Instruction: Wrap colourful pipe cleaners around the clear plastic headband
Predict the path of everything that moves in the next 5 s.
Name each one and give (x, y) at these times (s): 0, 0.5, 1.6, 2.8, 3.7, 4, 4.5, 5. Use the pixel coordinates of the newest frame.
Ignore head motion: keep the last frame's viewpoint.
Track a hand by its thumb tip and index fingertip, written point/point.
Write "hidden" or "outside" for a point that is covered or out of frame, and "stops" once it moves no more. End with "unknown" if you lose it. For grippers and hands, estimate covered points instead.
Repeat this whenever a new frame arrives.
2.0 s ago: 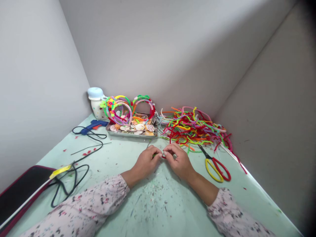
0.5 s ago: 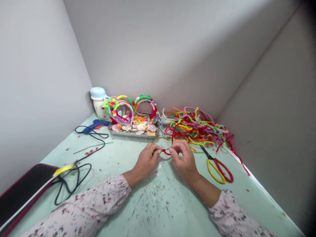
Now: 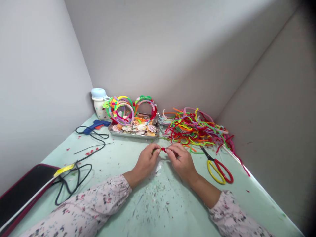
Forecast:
left hand: (160, 150)/(161, 152) (163, 154)/(164, 156) stops
right hand: (168, 151)/(166, 151) (168, 152)/(167, 157) (167, 154)/(167, 158) (167, 155)/(168, 159) stops

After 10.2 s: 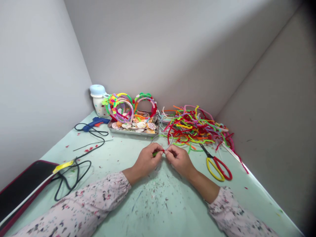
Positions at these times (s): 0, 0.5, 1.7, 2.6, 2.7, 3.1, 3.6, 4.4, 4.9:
clear headband partly wrapped in green: (160, 151) (160, 152) (161, 152) (160, 152) (160, 152) (160, 152) (160, 152) (157, 144) (159, 143)
red pipe cleaner: (168, 136) (168, 136) (168, 136) (168, 136) (168, 136) (167, 136) (167, 136) (165, 135) (176, 138)
left hand: (161, 153)/(163, 153) (161, 152)/(163, 153) (161, 153)/(164, 153) (161, 153)/(164, 154) (161, 153)/(163, 154) (161, 153)/(163, 155) (161, 154)/(163, 155) (158, 147)/(159, 147) (158, 148)/(160, 147)
right hand: (166, 152)/(168, 157) (166, 151)/(168, 156) (166, 151)/(168, 157) (166, 152)/(167, 157) (166, 152)/(167, 157) (166, 152)/(168, 157) (167, 152)/(168, 158) (165, 153)/(165, 157) (166, 153)/(169, 138)

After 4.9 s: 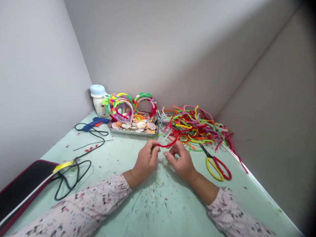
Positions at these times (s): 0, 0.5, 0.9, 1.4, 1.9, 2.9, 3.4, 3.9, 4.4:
red pipe cleaner: (176, 138) (178, 149) (176, 156) (185, 167) (189, 170) (187, 173) (185, 171) (185, 167) (183, 163)
right hand: (166, 153)/(169, 138) (167, 159)/(162, 153) (167, 161)/(160, 156) (171, 150)/(169, 138) (168, 151)/(166, 147) (168, 150)/(169, 149) stops

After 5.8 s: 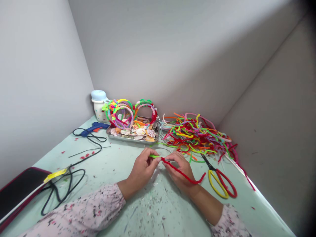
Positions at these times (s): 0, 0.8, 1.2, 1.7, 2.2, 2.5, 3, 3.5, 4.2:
red pipe cleaner: (182, 174) (183, 167) (183, 164) (183, 164) (183, 162) (183, 160) (183, 156) (184, 158) (186, 154)

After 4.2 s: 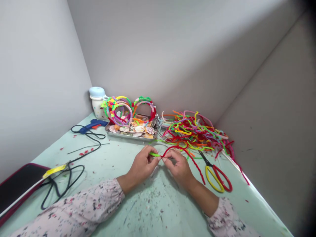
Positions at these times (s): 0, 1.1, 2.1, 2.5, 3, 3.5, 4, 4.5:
left hand: (160, 158)/(158, 156) (159, 155)/(157, 154) (161, 161)/(161, 157) (161, 162)/(161, 158) (161, 160)/(161, 157) (162, 162)/(161, 161) stops

